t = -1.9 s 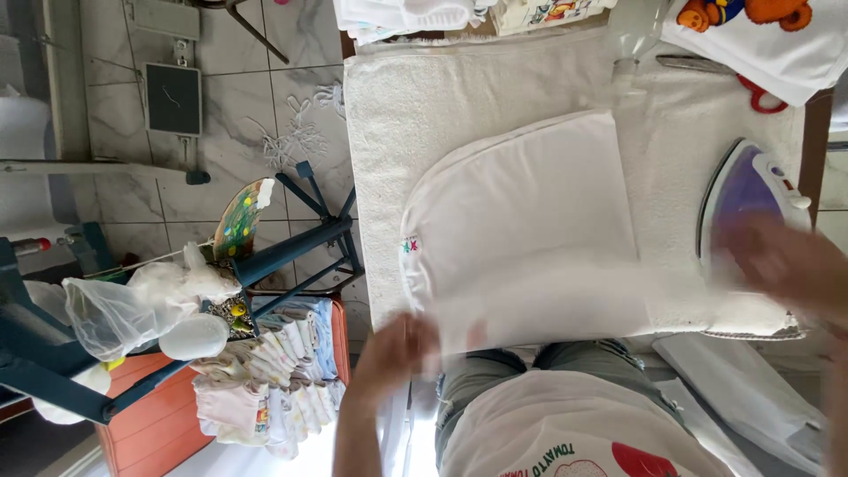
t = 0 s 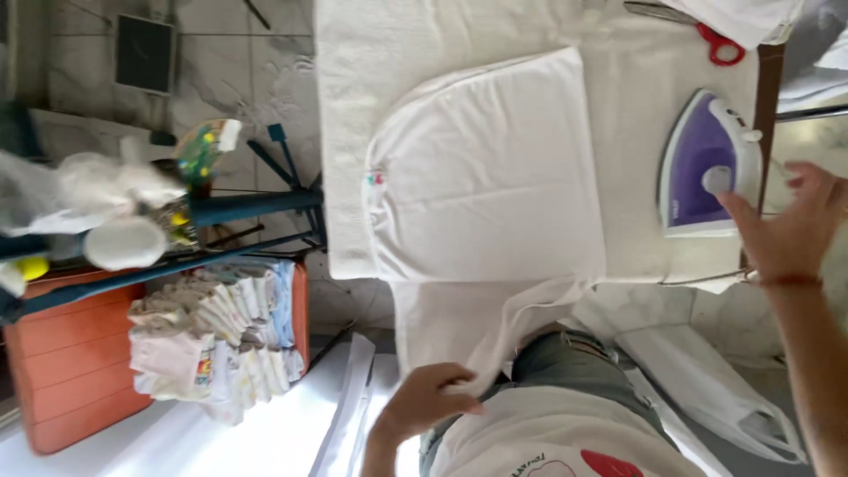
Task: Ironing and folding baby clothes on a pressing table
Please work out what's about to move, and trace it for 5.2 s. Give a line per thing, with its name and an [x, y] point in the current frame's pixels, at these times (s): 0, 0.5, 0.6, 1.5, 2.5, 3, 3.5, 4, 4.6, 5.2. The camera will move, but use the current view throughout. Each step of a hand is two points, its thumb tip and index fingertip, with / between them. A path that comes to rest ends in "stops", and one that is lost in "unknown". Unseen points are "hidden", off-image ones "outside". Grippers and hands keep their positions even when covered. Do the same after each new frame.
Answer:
white baby cloth with teddy bear print: [490, 219] [454, 252] [437, 258] [433, 251] [439, 235] [442, 248] [458, 248] [489, 278] [493, 176] [486, 171]
purple and white iron: [709, 170] [531, 238] [519, 236] [477, 137] [481, 116] [612, 115] [695, 131] stops
left hand: [476, 405]/[471, 392] [474, 411]/[473, 401] [473, 409]/[472, 398] [456, 407]/[459, 395] [461, 401]/[462, 392] [460, 408]/[460, 397] [483, 435]/[490, 414] outside [371, 112]/[359, 129] [375, 124]/[356, 114]
right hand: [722, 191]/[781, 171] [534, 257]/[536, 220] [511, 256]/[505, 224] [445, 152]/[444, 118] [463, 126]/[451, 91] [591, 116]/[602, 82] [570, 317]/[519, 305] [687, 457]/[696, 438] [595, 56]/[607, 61] [572, 88]/[588, 74]

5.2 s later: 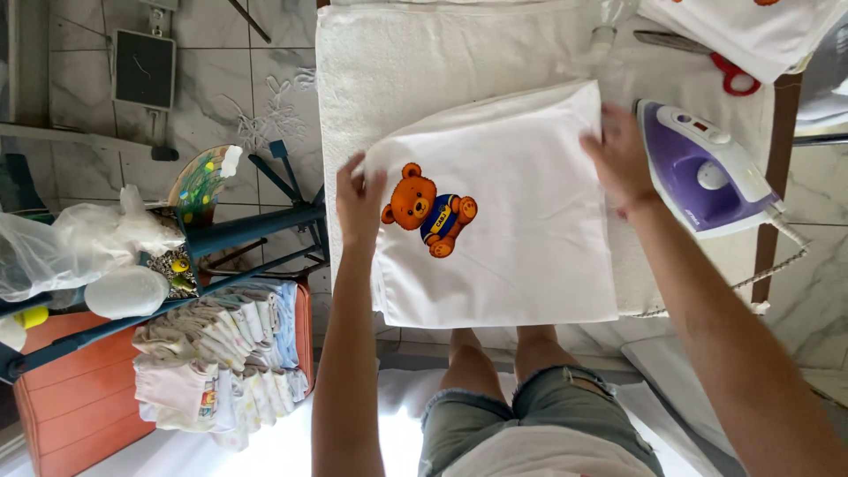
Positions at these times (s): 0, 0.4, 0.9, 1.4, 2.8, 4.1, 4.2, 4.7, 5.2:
white baby cloth with teddy bear print: [493, 215] [490, 218] [484, 229] [485, 234] [478, 230] [478, 248] [484, 202] [482, 218] [480, 213]
purple and white iron: [702, 170] [702, 170] [702, 170] [684, 191] [546, 208] [432, 205] [434, 251] [586, 258] [586, 305]
left hand: [381, 170]/[361, 157] [389, 317]/[387, 315] [380, 323]/[381, 333] [386, 319]/[377, 348] [381, 328]/[390, 337] [372, 329]/[381, 336] [375, 326]/[382, 330] [381, 319]/[389, 329] [385, 311]/[389, 326]
right hand: [581, 132]/[598, 116] [596, 291]/[603, 300] [653, 284]/[665, 276] [675, 236]/[691, 179] [526, 240]/[520, 210] [396, 229]/[394, 196] [396, 285]/[400, 255] [581, 251]/[614, 222] [576, 302]/[607, 264]

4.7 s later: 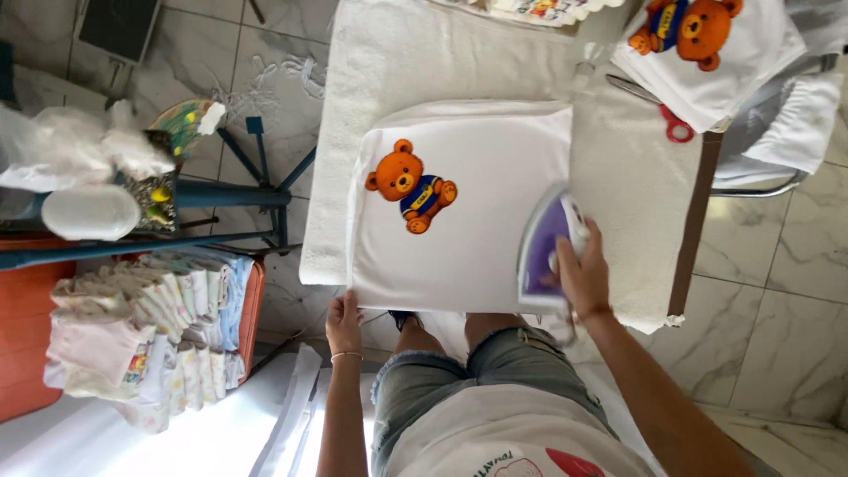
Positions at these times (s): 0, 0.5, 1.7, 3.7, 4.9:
white baby cloth with teddy bear print: [461, 209] [459, 206] [476, 209] [550, 183] [463, 227]
purple and white iron: [550, 252] [552, 285] [577, 162] [661, 130] [661, 130]
left hand: [351, 291]/[356, 304] [356, 285]/[357, 301] [399, 140]/[385, 121] [365, 162]/[364, 136] [380, 330]/[409, 312]
right hand: [552, 234]/[580, 216] [546, 273]/[572, 249] [567, 149]/[576, 120] [745, 311]/[727, 239] [646, 196]/[679, 192]

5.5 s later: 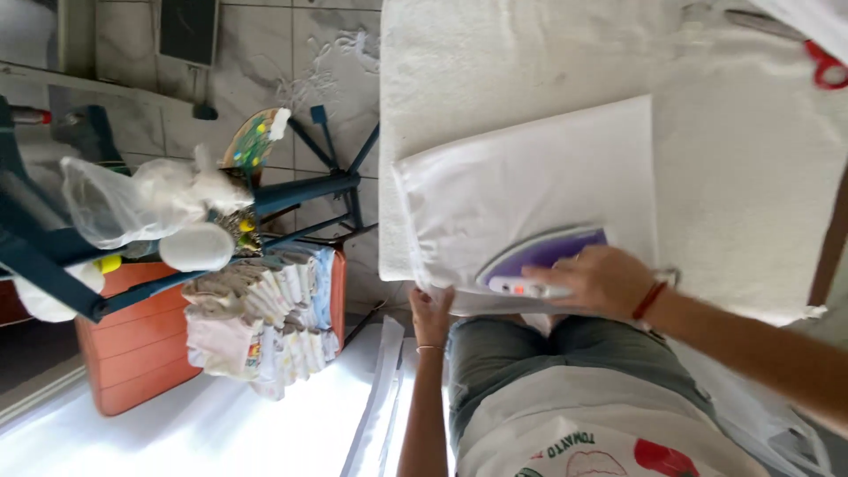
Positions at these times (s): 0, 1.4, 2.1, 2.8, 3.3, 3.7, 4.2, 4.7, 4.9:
white baby cloth with teddy bear print: [530, 205] [513, 222] [517, 213] [534, 202] [538, 168] [542, 160] stops
purple and white iron: [546, 268] [540, 175] [771, 165] stops
left hand: [452, 291]/[430, 293] [432, 301]/[434, 300] [453, 315]/[450, 318] [418, 290]/[419, 266] [423, 152]/[422, 161] [460, 160]/[455, 157] [469, 163]/[456, 120] [481, 191]/[470, 153] [473, 161]/[450, 121]
right hand: [546, 292]/[521, 272] [522, 190]/[523, 146] [667, 284]/[624, 264] [659, 255]/[652, 233] [651, 131]/[655, 143] [649, 126]/[666, 105] [629, 96]/[665, 51] [524, 178]/[521, 132] [523, 156]/[515, 113]

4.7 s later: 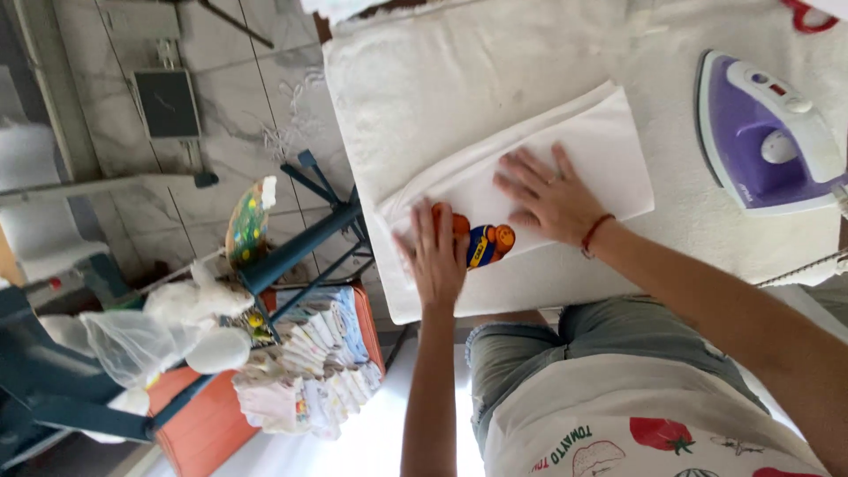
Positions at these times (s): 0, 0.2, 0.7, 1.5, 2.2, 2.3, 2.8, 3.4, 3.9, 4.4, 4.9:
white baby cloth with teddy bear print: [514, 183] [514, 183] [503, 204] [400, 220] [454, 258] [459, 258] [437, 278] [437, 278] [468, 266] [481, 258] [694, 149]
left hand: [468, 235]/[447, 204] [452, 211]/[419, 181] [525, 252]/[527, 253] [435, 296]/[427, 298] [463, 298]/[469, 303] [467, 299]/[467, 303] [442, 256]/[412, 233] [467, 268]/[425, 259] [445, 301]/[416, 286] [447, 275]/[443, 286] [511, 215]/[513, 206]
right hand: [504, 219]/[489, 177] [498, 197]/[480, 159] [477, 185]/[491, 153] [508, 219]/[501, 203] [513, 227]/[526, 200] [515, 225]/[527, 201] [465, 244]/[444, 207] [469, 241]/[448, 215] [494, 221]/[492, 175] [493, 229]/[514, 201] [764, 139]/[771, 111]

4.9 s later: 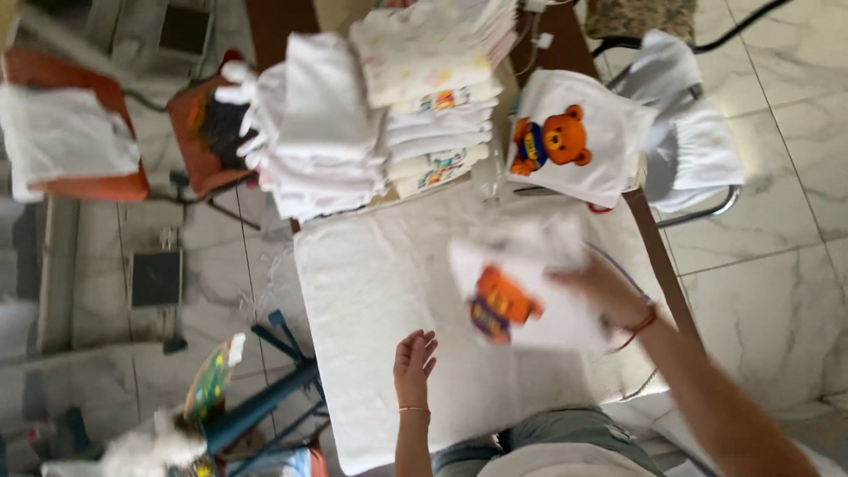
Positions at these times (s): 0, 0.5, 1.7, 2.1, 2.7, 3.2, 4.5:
white baby cloth with teddy bear print: [527, 285] [571, 133] [570, 133] [570, 133] [570, 133] [570, 133] hidden
purple and white iron: [590, 277] [590, 277] [590, 277] [594, 281] [413, 241] [417, 254] hidden
left hand: [420, 340]/[423, 335] [449, 360]/[447, 354] [464, 405]/[393, 357] [460, 417]/[389, 367] [447, 410]/[383, 365] [408, 438]/[358, 435] outside
right hand: [544, 276]/[546, 261] [624, 126]/[634, 129] [514, 342]/[497, 329] [596, 298]/[608, 289] [414, 286]/[419, 262] [424, 313]/[430, 282] [505, 451]/[511, 451]

